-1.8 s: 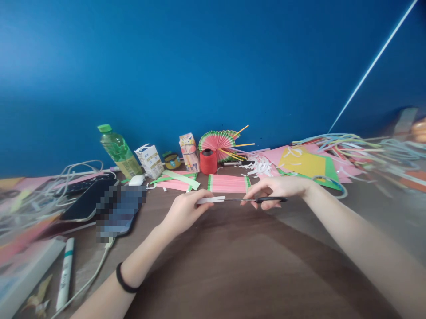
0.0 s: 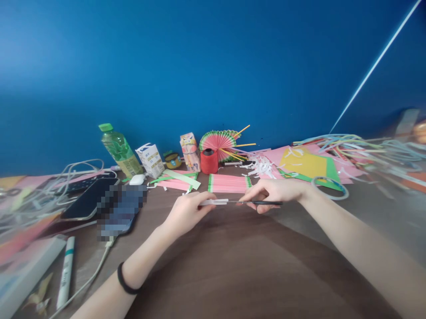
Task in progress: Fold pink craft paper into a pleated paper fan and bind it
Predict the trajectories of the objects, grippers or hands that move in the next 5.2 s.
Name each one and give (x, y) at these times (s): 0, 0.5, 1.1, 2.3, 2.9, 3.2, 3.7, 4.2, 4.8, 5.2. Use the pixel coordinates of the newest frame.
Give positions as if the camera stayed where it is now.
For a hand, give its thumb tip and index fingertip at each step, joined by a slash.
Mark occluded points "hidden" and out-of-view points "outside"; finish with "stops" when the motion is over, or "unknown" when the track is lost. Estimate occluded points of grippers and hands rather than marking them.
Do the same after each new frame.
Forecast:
black-handled scissors: (254, 202) (253, 202) (254, 202) (253, 201) (254, 202) (254, 203) (255, 203) (256, 203) (269, 175) (270, 180)
white double-sided tape roll: (210, 202) (209, 202) (209, 203) (209, 202) (209, 202) (209, 203) (211, 204) (209, 201) (206, 192) (209, 194)
left hand: (211, 206)/(215, 202) (210, 205)/(214, 202) (210, 206)/(215, 203) (210, 204)/(214, 202) (210, 205)/(214, 202) (210, 205)/(214, 202) (211, 206)/(215, 204) (209, 204)/(215, 198) (206, 192)/(207, 182) (209, 194)/(211, 191)
right hand: (259, 214)/(239, 208) (257, 214)/(239, 208) (256, 212)/(240, 209) (256, 213)/(238, 207) (257, 213)/(238, 207) (259, 213)/(239, 207) (258, 216)/(240, 208) (257, 214)/(239, 205) (273, 179)/(265, 174) (264, 174)/(257, 171)

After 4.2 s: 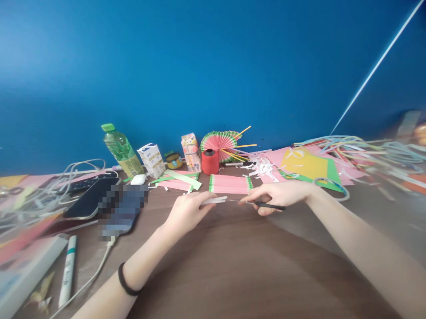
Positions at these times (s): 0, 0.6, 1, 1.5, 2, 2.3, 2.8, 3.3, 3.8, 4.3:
black-handled scissors: (258, 204) (270, 176) (272, 181) stops
white double-sided tape roll: (211, 201) (208, 192) (211, 194) (216, 206) (218, 207) (222, 208) (221, 204) stops
left hand: (211, 204)/(216, 199) (208, 193)/(209, 182) (211, 195)/(213, 191) (217, 200)/(212, 203) (219, 201)/(212, 206) (223, 202)/(220, 206) (225, 206)/(221, 200) (227, 204)/(221, 197) (226, 204)/(221, 195) (225, 203)/(221, 190)
right hand: (259, 214)/(240, 206) (274, 180)/(266, 175) (265, 175)/(258, 172) (234, 195)/(224, 192) (225, 207)/(221, 208) (226, 205)/(225, 208) (227, 205)/(225, 210) (228, 204)/(224, 209) (227, 208)/(226, 215) (228, 204)/(224, 207)

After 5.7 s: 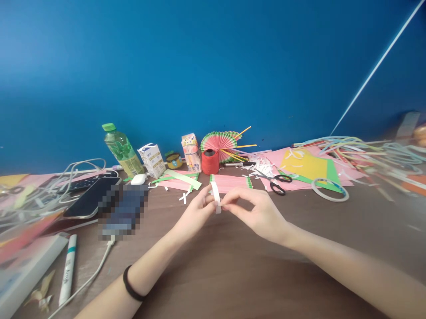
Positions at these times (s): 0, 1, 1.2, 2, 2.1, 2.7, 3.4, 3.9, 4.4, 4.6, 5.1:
white double-sided tape roll: (217, 199) (219, 205) (218, 204) (214, 202) (213, 202) (209, 202) hidden hidden (181, 203) (185, 207) (185, 207)
pleated pink paper with green edges: (231, 183) (231, 183) (231, 183) (231, 183) (231, 183) (231, 183) (230, 186) (230, 187) (227, 190) (223, 201) (223, 202)
left hand: (222, 203)/(221, 183) (223, 205)/(222, 186) (223, 206)/(220, 185) (217, 203)/(216, 182) (217, 203)/(217, 183) (211, 207)/(221, 190) (200, 205)/(203, 194) (205, 203)/(209, 196) (209, 203)/(211, 192) (216, 209)/(213, 188) (220, 209)/(218, 211)
right hand: (228, 205)/(224, 210) (230, 202)/(225, 203) (228, 208)/(223, 209) (226, 214)/(224, 218) (229, 205)/(227, 208) (243, 176)/(246, 178) (248, 192)/(256, 188) (251, 192)/(258, 188) (251, 192)/(254, 190) (248, 194)/(249, 194) (244, 187)/(255, 183)

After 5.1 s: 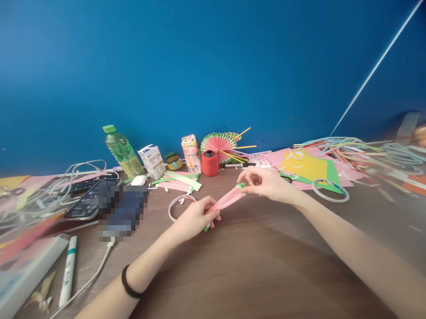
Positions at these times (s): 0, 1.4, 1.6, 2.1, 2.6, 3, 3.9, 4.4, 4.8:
pleated pink paper with green edges: (223, 203) (231, 207) (231, 208) (223, 198) (221, 195) stops
short white tape strip: hidden (233, 199) (236, 202) (233, 198) (224, 198) stops
left hand: (220, 210)/(218, 212) (243, 223)/(228, 196) (243, 223)/(229, 204) (239, 223)/(233, 199) (238, 224)/(229, 193) (238, 224)/(229, 191) (238, 222)/(229, 191) stops
right hand: (243, 188)/(254, 184) (234, 189)/(235, 186) (234, 190)/(235, 187) (235, 195)/(235, 186) (226, 211)/(227, 192) (226, 208)/(228, 193) (226, 208)/(229, 193) (226, 208)/(229, 198) (226, 209)/(229, 200)

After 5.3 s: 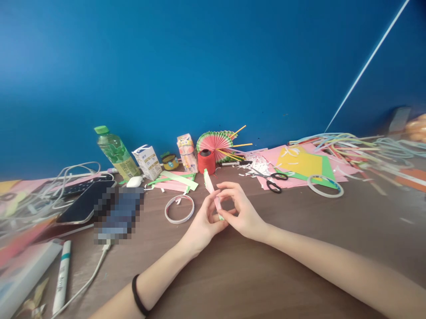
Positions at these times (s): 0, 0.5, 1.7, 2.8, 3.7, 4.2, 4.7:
pleated pink paper with green edges: (214, 194) (215, 194) (220, 198) (221, 201) stops
left hand: (232, 220)/(224, 192) (230, 218)/(225, 193) (234, 229)/(225, 187) (229, 219)/(225, 191) (235, 229)/(219, 186) stops
right hand: (223, 212)/(218, 199) (224, 210)/(220, 198) (223, 203)/(222, 201) (224, 205)/(222, 203) (225, 198)/(223, 199) stops

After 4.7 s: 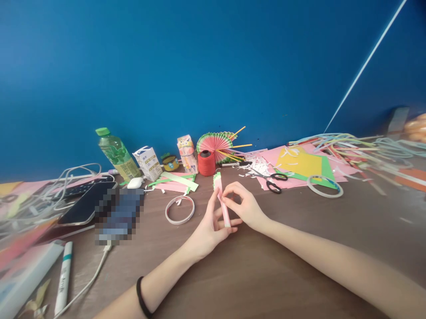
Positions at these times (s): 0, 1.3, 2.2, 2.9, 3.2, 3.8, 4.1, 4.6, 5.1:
white double-sided tape roll: (180, 210) (180, 210) (208, 195) (211, 199) (208, 199) (206, 200) (204, 199) (202, 198) (200, 197)
left hand: (236, 230)/(218, 188) (231, 230)/(222, 195) (208, 201)/(210, 210) (212, 211)/(217, 216) (211, 213)/(216, 217) (209, 212)/(216, 206) (205, 205)/(216, 210) (203, 202)/(215, 193) (199, 201)/(212, 193)
right hand: (225, 198)/(224, 199) (228, 192)/(234, 178) (226, 200)/(219, 186) (227, 197)/(217, 186) (225, 202)/(214, 187) (223, 198)/(227, 199) (223, 197)/(228, 200) (223, 199)/(227, 202) (222, 200)/(230, 204)

